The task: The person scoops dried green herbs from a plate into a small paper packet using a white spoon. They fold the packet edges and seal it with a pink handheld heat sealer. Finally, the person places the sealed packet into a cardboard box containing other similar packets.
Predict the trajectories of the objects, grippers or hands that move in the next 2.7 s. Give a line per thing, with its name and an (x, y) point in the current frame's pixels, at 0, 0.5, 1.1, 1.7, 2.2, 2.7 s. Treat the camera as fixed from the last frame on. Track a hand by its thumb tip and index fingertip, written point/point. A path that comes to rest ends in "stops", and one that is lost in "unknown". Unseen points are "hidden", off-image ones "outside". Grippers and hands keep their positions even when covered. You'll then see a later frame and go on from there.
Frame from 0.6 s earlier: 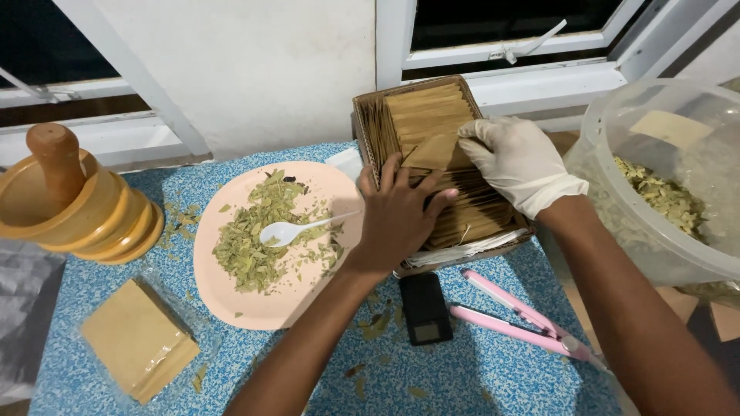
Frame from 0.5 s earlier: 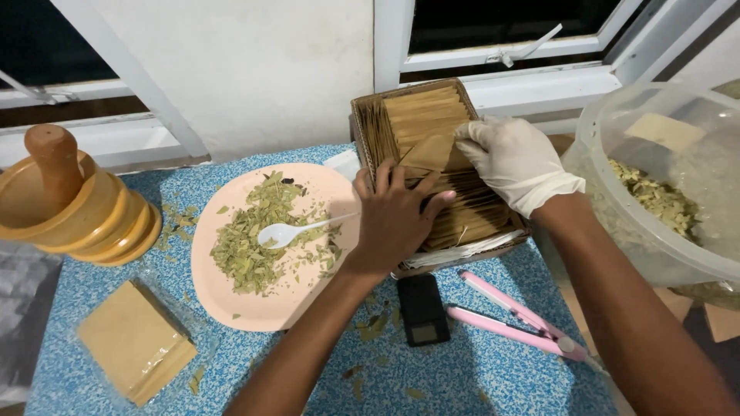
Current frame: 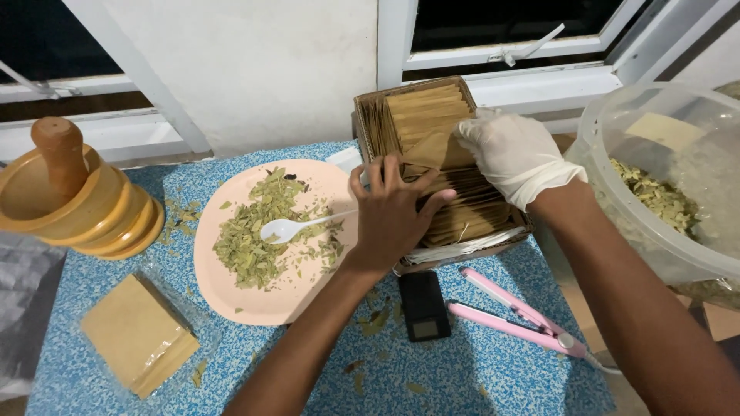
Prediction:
left hand: (453, 194)/(431, 175) (452, 194)/(431, 177) (442, 181)/(425, 180) (449, 188)/(444, 149) (451, 189)/(439, 154) (447, 153)/(435, 117)
right hand: (469, 145)/(463, 136) (461, 138)/(468, 144) (448, 161)/(452, 159) (442, 178)/(443, 137) (441, 180)/(441, 143) (455, 151)/(463, 113)

